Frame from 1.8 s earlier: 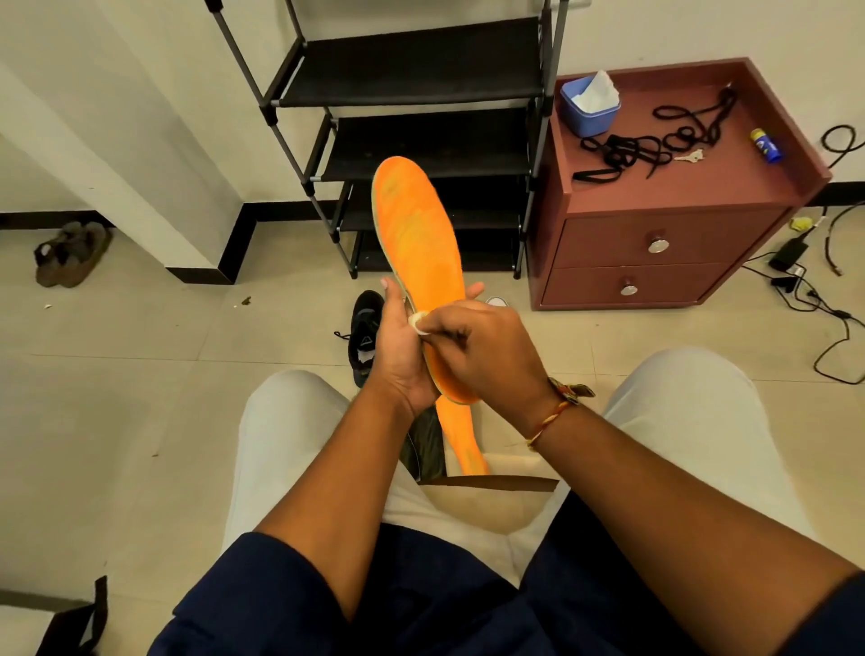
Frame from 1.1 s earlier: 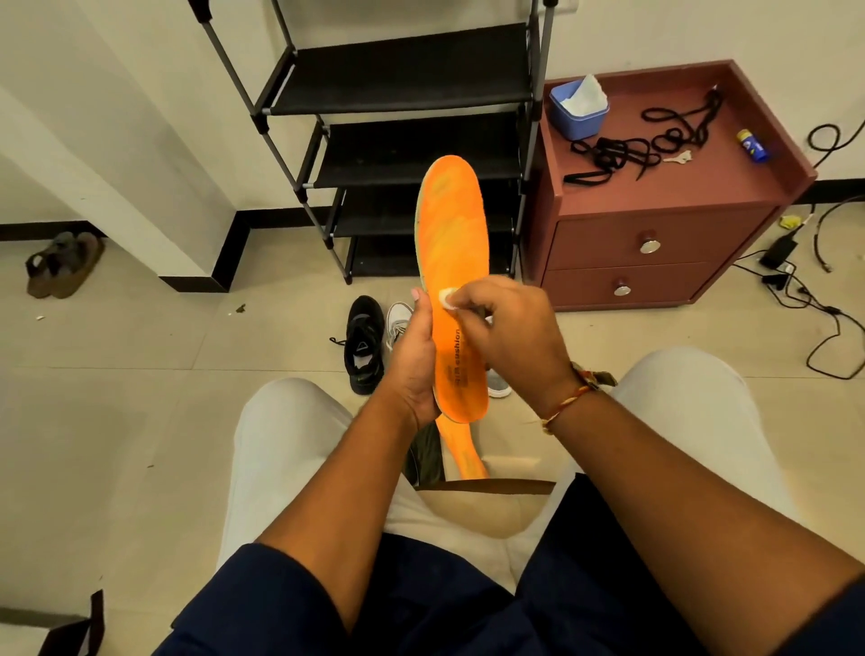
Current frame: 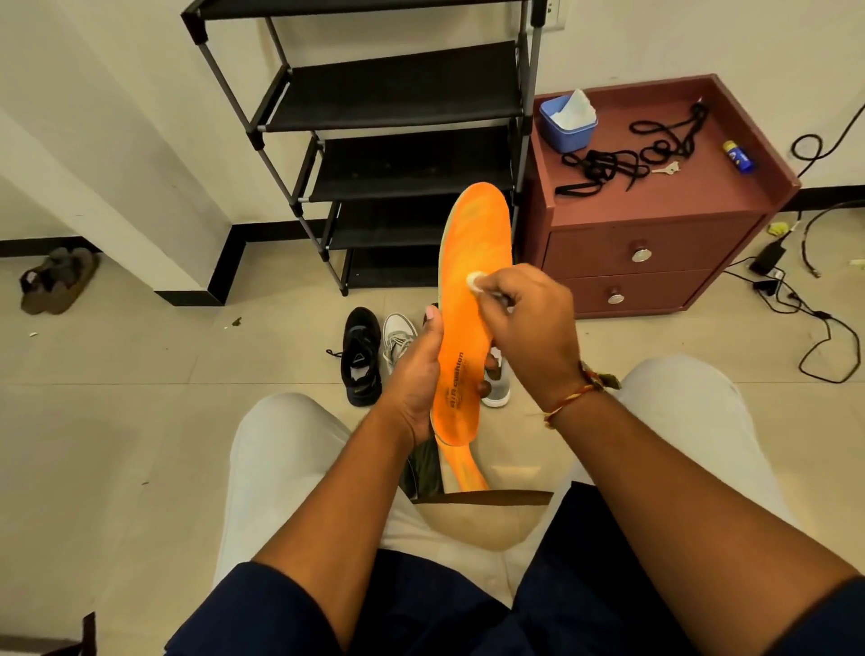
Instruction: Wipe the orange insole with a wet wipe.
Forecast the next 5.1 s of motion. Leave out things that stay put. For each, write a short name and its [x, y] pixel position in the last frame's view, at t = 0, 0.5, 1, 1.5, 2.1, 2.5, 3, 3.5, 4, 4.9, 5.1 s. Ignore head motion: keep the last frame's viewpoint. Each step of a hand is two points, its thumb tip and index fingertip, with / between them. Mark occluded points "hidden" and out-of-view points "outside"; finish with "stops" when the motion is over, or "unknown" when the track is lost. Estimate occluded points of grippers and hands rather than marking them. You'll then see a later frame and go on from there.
orange insole: [466, 311] [474, 341] [458, 362] [454, 370] [456, 370] [451, 369] [444, 367] [432, 369] [440, 361] [446, 358] [439, 356]
folded white wet wipe with yellow stains: [476, 281] [499, 281] [458, 299] [445, 302] [439, 293] [421, 301] [412, 302] [402, 324] [410, 292] [449, 232] [418, 281]
left hand: [433, 307]/[486, 326] [438, 312]/[481, 325] [396, 301]/[461, 304] [399, 303]/[466, 308] [402, 305]/[466, 309] [404, 300]/[467, 307] [399, 299]/[462, 307] [383, 295]/[449, 301] [388, 295]/[450, 297] [387, 293]/[457, 296] [380, 292]/[449, 291]
right hand: [483, 287]/[482, 286] [498, 281]/[500, 274] [468, 300]/[463, 291] [453, 305]/[450, 299] [443, 297]/[443, 298] [425, 305]/[421, 303] [414, 309]/[411, 305] [411, 328]/[403, 325] [415, 298]/[412, 293] [452, 238]/[450, 234] [424, 288]/[421, 285]

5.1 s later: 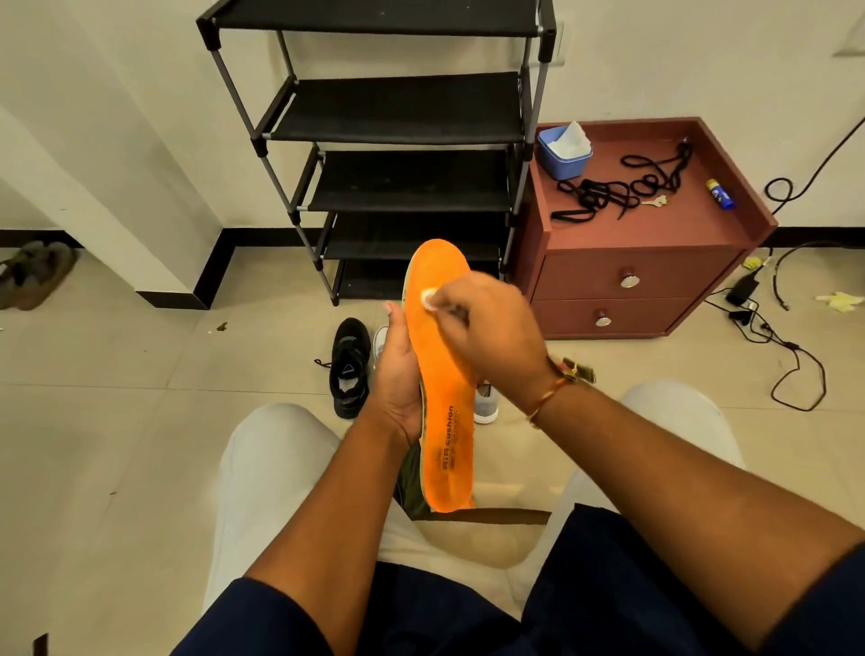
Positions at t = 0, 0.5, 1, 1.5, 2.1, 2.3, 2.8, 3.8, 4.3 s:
orange insole: [445, 372] [450, 374] [454, 371] [460, 376] [439, 359] [447, 368] [409, 341] [449, 302] [402, 292]
folded white wet wipe with yellow stains: [430, 298] [459, 272] [449, 239] [454, 236] [435, 317] [455, 274] [428, 363] [466, 328] [437, 362]
left hand: [390, 306]/[457, 308] [396, 302]/[462, 309] [399, 305]/[469, 314] [408, 305]/[467, 318] [380, 305]/[451, 305] [391, 303]/[460, 311] [338, 304]/[412, 291] [423, 329]/[482, 329] [386, 316]/[463, 329]
right hand: [436, 305]/[432, 301] [468, 278]/[462, 274] [457, 245]/[452, 245] [461, 242]/[454, 239] [443, 326]/[441, 326] [463, 278]/[458, 276] [432, 368]/[429, 361] [472, 334]/[469, 323] [443, 370]/[439, 363]

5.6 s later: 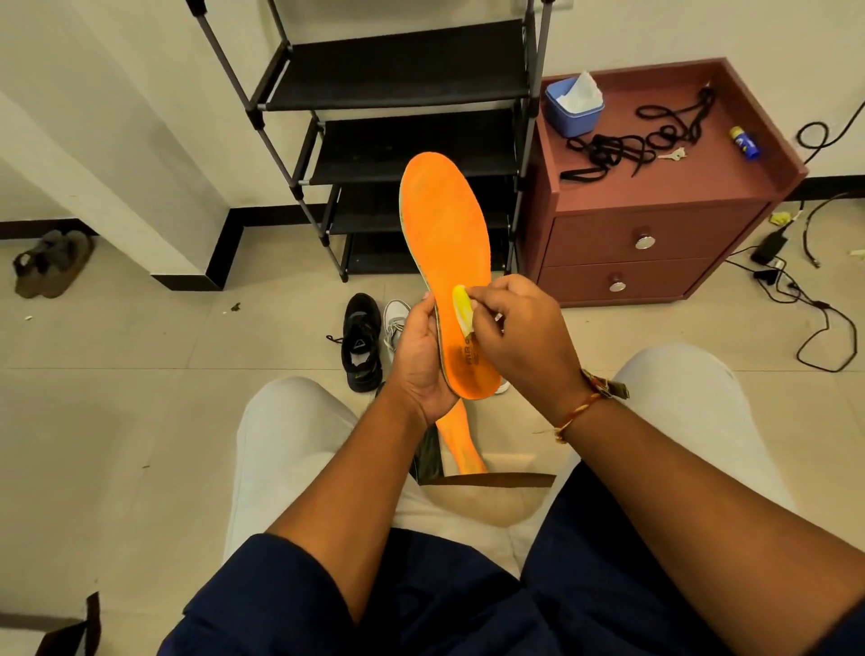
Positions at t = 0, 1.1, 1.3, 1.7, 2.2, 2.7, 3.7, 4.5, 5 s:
orange insole: [456, 271] [468, 284] [446, 285] [474, 298] [466, 320] [452, 321] [453, 340] [459, 342] [474, 342]
folded white wet wipe with yellow stains: [462, 308] [455, 319] [426, 320] [479, 276] [458, 305] [457, 298] [435, 314] [433, 282] [457, 238]
left hand: [430, 299]/[480, 297] [424, 290]/[492, 299] [390, 287]/[471, 296] [435, 290]/[493, 301] [429, 288]/[483, 297] [409, 282]/[466, 288] [406, 282]/[476, 291] [425, 284]/[482, 291] [439, 285]/[489, 292]
right hand: [476, 298]/[472, 285] [467, 313]/[461, 307] [437, 341]/[429, 322] [490, 289]/[489, 276] [460, 310]/[456, 287] [470, 315]/[464, 294] [445, 325]/[437, 319] [440, 293]/[434, 290] [469, 245]/[460, 239]

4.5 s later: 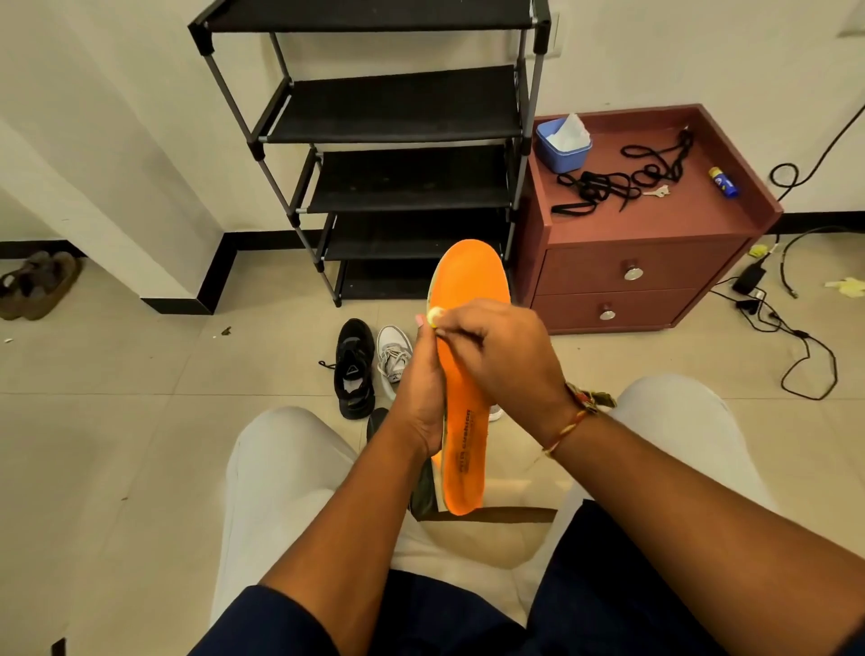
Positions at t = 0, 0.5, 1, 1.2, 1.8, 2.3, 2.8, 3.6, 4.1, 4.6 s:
orange insole: [459, 376] [475, 376] [475, 376] [474, 373] [483, 400] [475, 410] [460, 399] [426, 376] [423, 369] [431, 324]
folded white wet wipe with yellow stains: [435, 318] [459, 275] [486, 255] [488, 254] [450, 280] [410, 304] [417, 315] [402, 356] [421, 353] [435, 297]
left hand: [426, 319]/[481, 325] [440, 320]/[489, 327] [438, 317]/[483, 327] [435, 320]/[478, 328] [404, 304]/[465, 307] [377, 303]/[443, 298] [368, 298]/[417, 290] [320, 309]/[382, 296] [311, 315]/[371, 295] [393, 310]/[464, 301]
right hand: [442, 329]/[436, 326] [471, 282]/[461, 276] [496, 259]/[486, 254] [496, 259]/[489, 252] [457, 286]/[449, 273] [420, 313]/[417, 320] [421, 323]/[422, 332] [414, 360]/[410, 357] [428, 356]/[422, 351] [442, 297]/[438, 290]

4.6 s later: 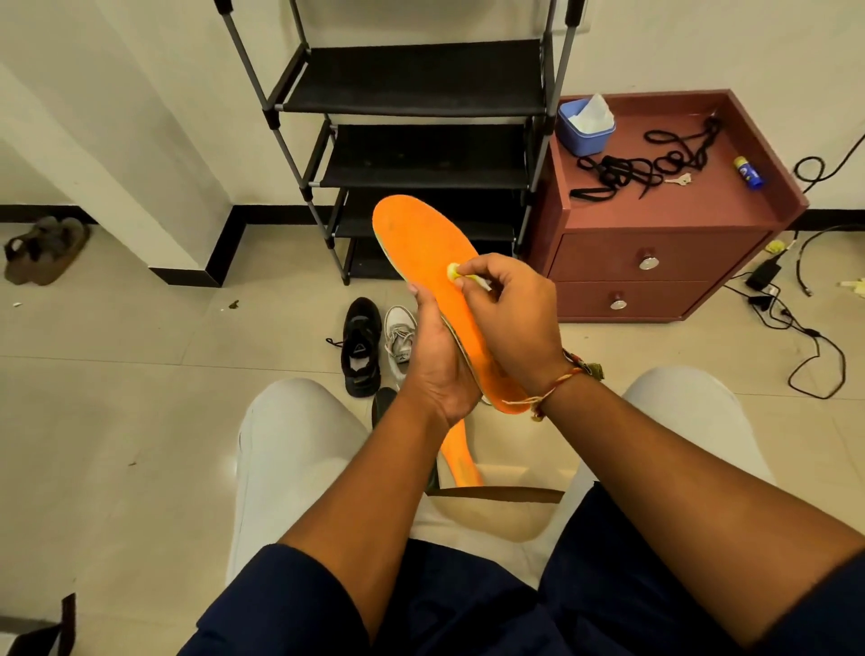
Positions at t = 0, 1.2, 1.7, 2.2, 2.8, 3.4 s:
orange insole: [450, 300] [381, 279] [378, 285] [410, 275] [467, 290] [481, 314]
folded white wet wipe with yellow stains: [457, 273] [436, 327] [455, 320] [416, 322] [474, 231] [442, 221]
left hand: [413, 285]/[484, 279] [335, 278]/[423, 265] [328, 281]/[414, 263] [361, 281]/[464, 282] [423, 275]/[490, 286] [459, 282]/[510, 309]
right hand: [463, 273]/[459, 266] [440, 337]/[441, 334] [463, 325]/[463, 324] [429, 333]/[423, 334] [478, 236]/[475, 233] [451, 231]/[448, 229]

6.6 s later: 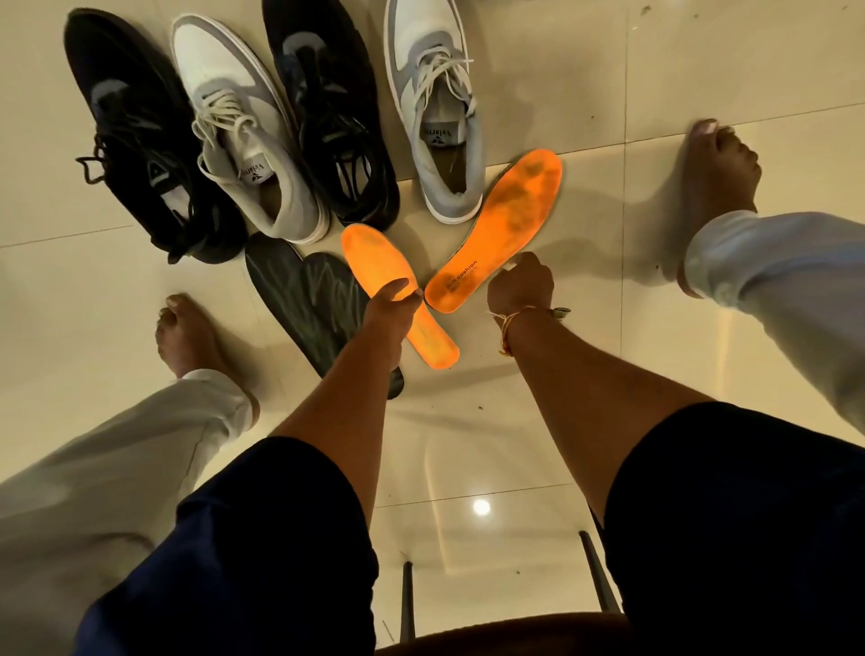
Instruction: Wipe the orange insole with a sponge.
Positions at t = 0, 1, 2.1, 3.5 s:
left hand: [421, 289]/[410, 279] [397, 274]/[380, 289] unknown
right hand: [503, 269]/[509, 264] [415, 297]/[401, 287] unknown

